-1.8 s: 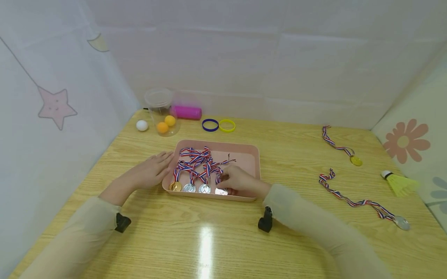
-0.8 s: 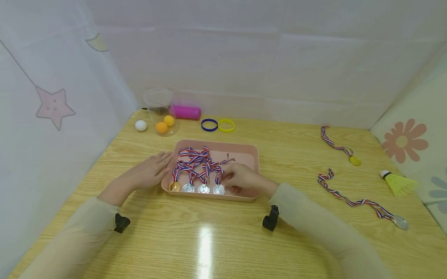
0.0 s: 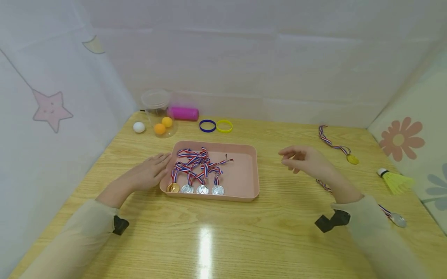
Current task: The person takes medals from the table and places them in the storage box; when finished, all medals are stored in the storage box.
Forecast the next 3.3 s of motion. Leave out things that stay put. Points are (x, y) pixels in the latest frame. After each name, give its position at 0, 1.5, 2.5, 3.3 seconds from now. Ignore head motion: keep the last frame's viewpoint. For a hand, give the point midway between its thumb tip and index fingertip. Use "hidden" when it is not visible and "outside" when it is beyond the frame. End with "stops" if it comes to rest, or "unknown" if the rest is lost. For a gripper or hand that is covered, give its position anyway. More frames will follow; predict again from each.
gold medal with striped ribbon: (341, 147) (342, 148) (342, 144) (332, 133)
right hand: (275, 158) (344, 158) (339, 146) (333, 125)

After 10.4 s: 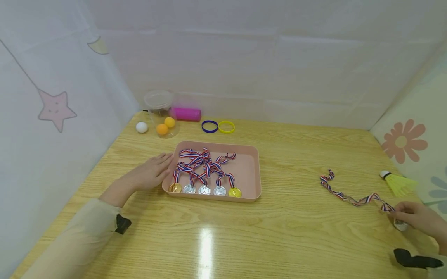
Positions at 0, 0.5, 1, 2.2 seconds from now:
silver medal with long twisted striped ribbon: (366, 200) (361, 195) (361, 181) (315, 129)
right hand: (384, 214) (376, 208) (368, 179) (316, 113)

